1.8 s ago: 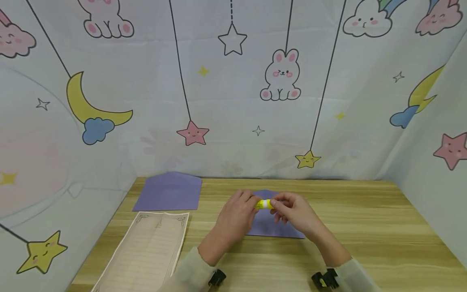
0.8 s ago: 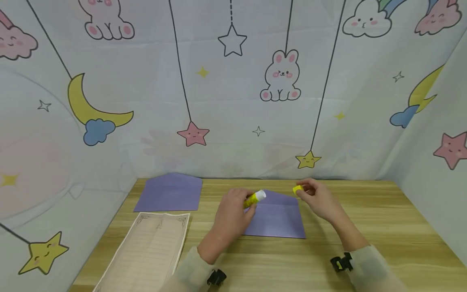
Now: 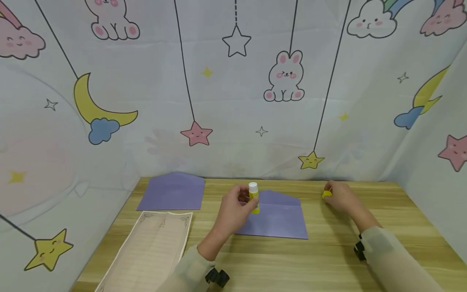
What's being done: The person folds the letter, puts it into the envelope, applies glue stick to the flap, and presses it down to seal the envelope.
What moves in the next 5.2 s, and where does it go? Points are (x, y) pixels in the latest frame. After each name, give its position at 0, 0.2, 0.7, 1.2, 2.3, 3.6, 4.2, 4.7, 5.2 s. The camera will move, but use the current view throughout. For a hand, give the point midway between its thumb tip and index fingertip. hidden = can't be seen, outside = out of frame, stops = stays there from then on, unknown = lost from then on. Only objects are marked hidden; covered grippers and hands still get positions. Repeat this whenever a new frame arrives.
right hand: (319, 193) (319, 190) (288, 186) (257, 202) stops

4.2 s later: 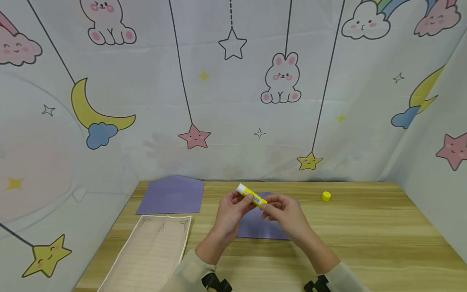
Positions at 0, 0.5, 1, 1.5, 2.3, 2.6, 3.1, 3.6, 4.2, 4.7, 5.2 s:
yellow glue stick: (252, 195) (251, 196) (252, 196) (252, 196) (256, 195) (270, 187) (291, 192) (287, 200) (277, 206) (275, 208) (263, 208)
left hand: (247, 192) (247, 193) (248, 193) (248, 193) (252, 193) (250, 193) (244, 202) (247, 212) (248, 216) stops
right hand: (257, 203) (255, 204) (257, 202) (256, 205) (258, 197) (271, 188) (287, 189) (283, 197) (270, 201) (267, 205) (256, 207)

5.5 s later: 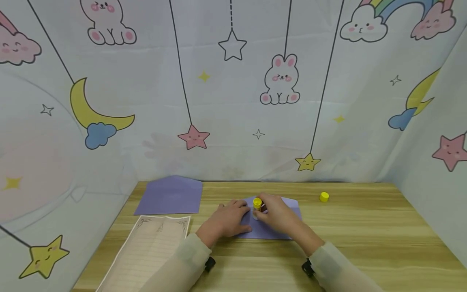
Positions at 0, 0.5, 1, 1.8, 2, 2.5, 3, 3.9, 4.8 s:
yellow glue stick: (257, 208) (273, 210) (279, 208) (257, 209) (264, 210) (283, 207) (289, 192) (262, 187) (257, 188)
right hand: (250, 208) (265, 209) (272, 207) (250, 209) (257, 210) (276, 205) (284, 189) (264, 189) (256, 198)

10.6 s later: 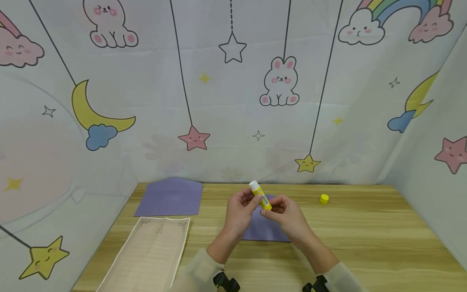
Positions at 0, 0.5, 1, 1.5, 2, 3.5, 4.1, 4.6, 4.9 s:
yellow glue stick: (260, 195) (253, 193) (247, 191) (247, 197) (248, 202) (250, 204) stops
yellow glue stick cap: (324, 199) (324, 199) (324, 198) (324, 197) (323, 197) (270, 201) (267, 203) stops
left hand: (256, 192) (251, 188) (247, 189) (245, 196) (246, 201) (248, 205) stops
right hand: (259, 207) (267, 198) (302, 187) (314, 193) (315, 195) (266, 202) (263, 204) stops

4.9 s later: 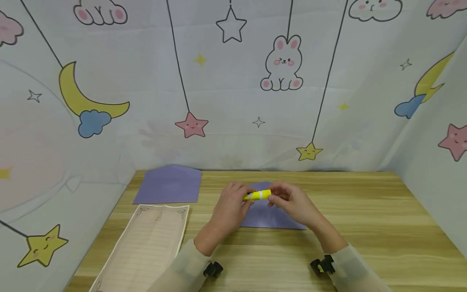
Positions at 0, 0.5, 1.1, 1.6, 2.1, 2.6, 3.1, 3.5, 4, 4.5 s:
yellow glue stick cap: (266, 194) (266, 194) (265, 195) (266, 195) (265, 195) (265, 196) (263, 189) (247, 180) (247, 190) (249, 189)
right hand: (263, 194) (262, 193) (261, 192) (261, 196) (260, 194) (260, 197) (261, 188) (258, 191) (253, 201) (254, 200)

